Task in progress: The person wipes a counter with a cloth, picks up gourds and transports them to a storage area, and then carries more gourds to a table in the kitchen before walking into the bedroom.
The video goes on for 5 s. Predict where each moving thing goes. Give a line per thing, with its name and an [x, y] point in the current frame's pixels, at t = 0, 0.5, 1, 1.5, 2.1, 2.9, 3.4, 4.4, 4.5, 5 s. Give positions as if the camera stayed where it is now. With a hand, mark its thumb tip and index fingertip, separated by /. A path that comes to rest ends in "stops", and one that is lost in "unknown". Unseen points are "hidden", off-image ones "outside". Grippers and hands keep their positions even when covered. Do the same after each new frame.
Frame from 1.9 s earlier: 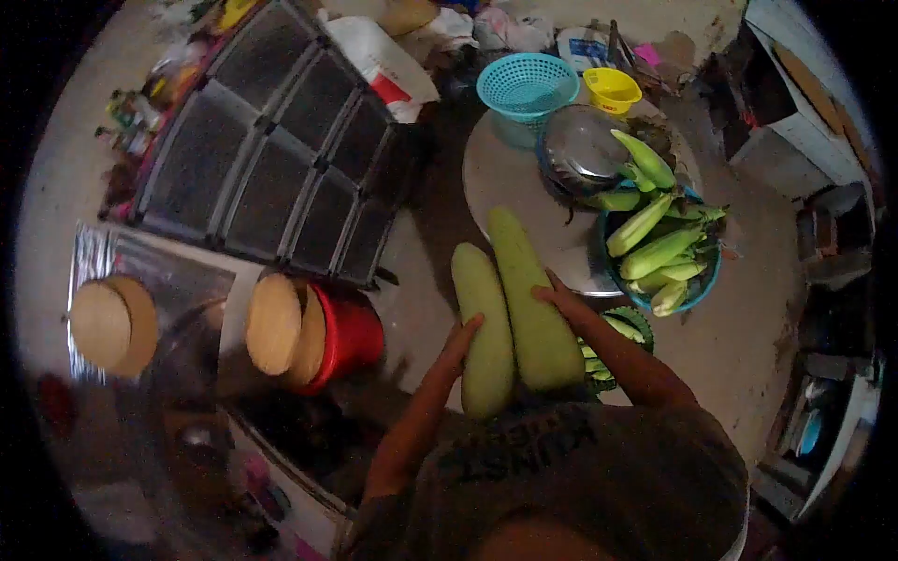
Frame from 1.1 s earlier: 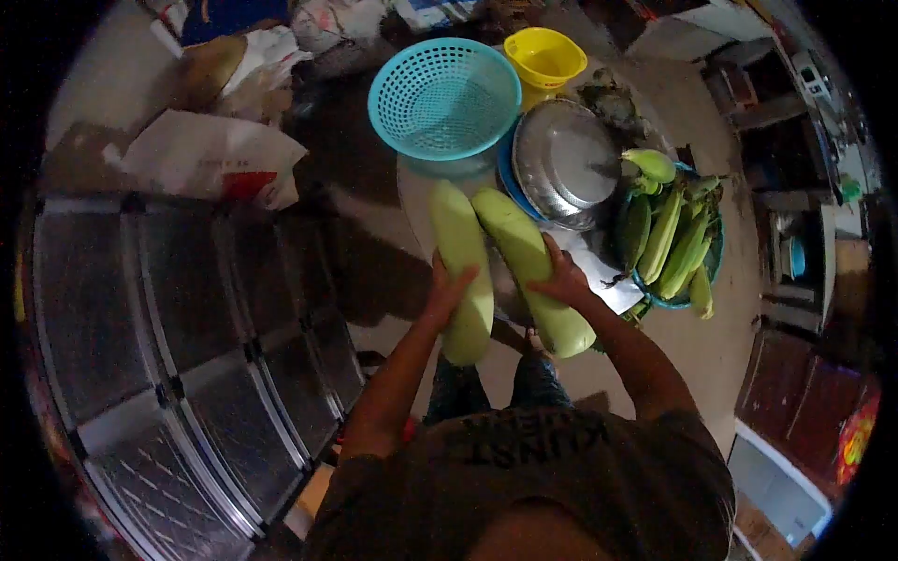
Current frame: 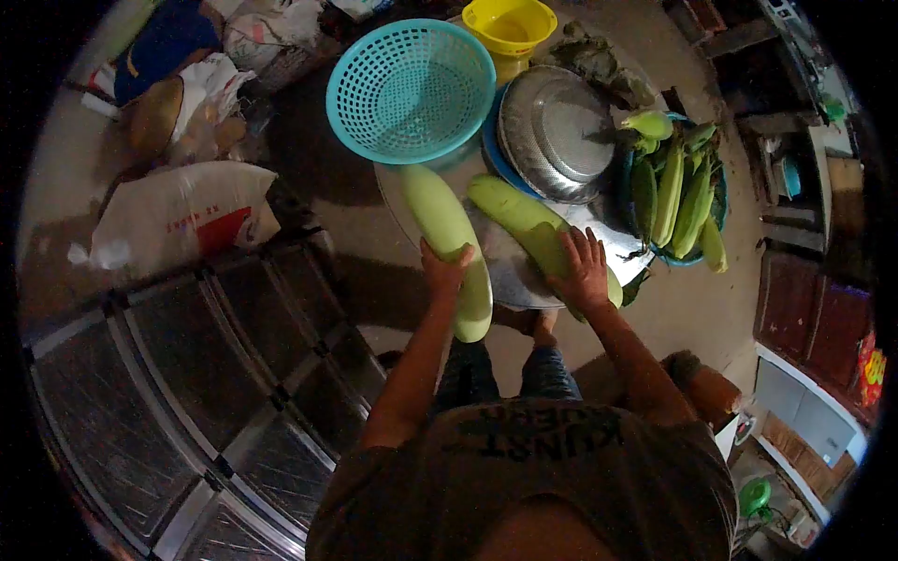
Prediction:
pale green gourd: [455, 245] [464, 227] [467, 227] [476, 235] [476, 235] [476, 235] hidden hidden hidden hidden
left hand: [470, 245]/[422, 232] [473, 221]/[448, 218] [473, 234]/[451, 221] [475, 297]/[475, 311] [562, 365]/[563, 358] [683, 325]/[678, 320] [790, 347]/[787, 344] [810, 368]/[808, 366] [811, 377]/[808, 375] [793, 412]/[790, 411]
right hand: [556, 275]/[567, 228] [558, 276]/[571, 225] [559, 278]/[572, 233] [551, 350]/[548, 343] [645, 387]/[641, 382] [729, 379]/[725, 373] [771, 375]/[769, 372] [800, 390]/[798, 394] [795, 396]/[793, 399] [782, 430]/[782, 428]

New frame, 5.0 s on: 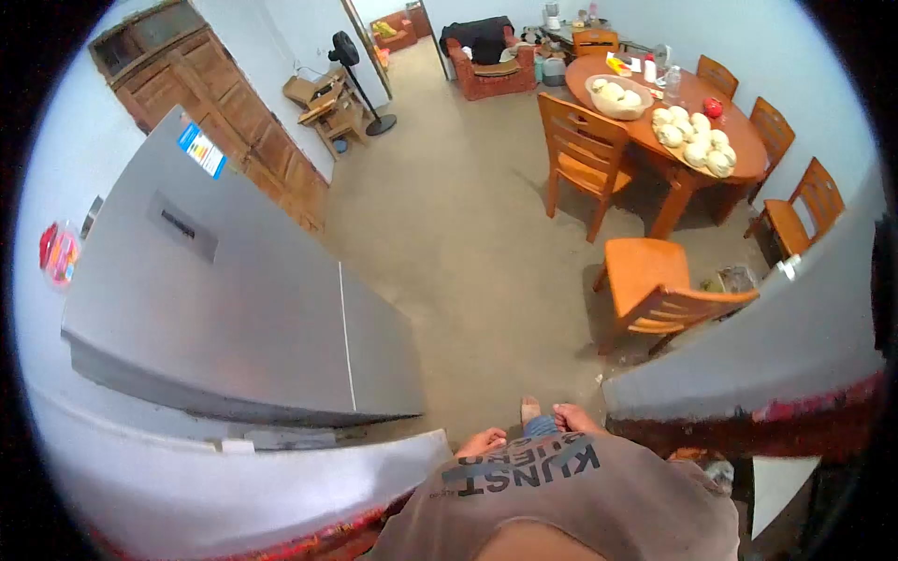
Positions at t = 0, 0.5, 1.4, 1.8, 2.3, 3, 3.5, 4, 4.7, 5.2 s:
left hand: [501, 435]/[504, 429] [439, 312]/[440, 313] [392, 197]/[392, 200] [381, 182]/[380, 180] [382, 88]/[383, 91] [390, 82]/[391, 85] [392, 49]/[393, 50] [397, 45]/[397, 47] [396, 37]/[396, 38] [410, 28]/[410, 30]
right hand: [556, 401]/[561, 413] [498, 265]/[502, 274] [486, 165]/[488, 169] [440, 93]/[439, 95] [451, 89]/[453, 93] [428, 51]/[426, 52] [436, 55]/[436, 56] [425, 40]/[426, 42] [433, 31]/[434, 32] [437, 27]/[437, 28]

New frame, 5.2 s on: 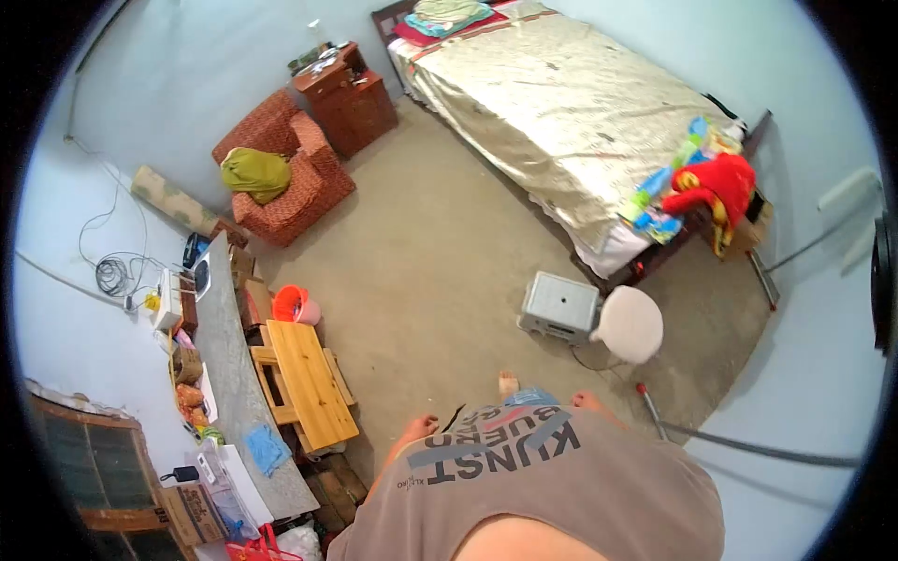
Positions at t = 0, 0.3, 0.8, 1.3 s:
left hand: [433, 416]/[433, 411] [400, 390]/[400, 388] [373, 224]/[376, 225] [387, 172]/[388, 173]
right hand: [573, 396]/[571, 399] [543, 293]/[540, 295] [504, 233]/[504, 236] [493, 145]/[496, 150]

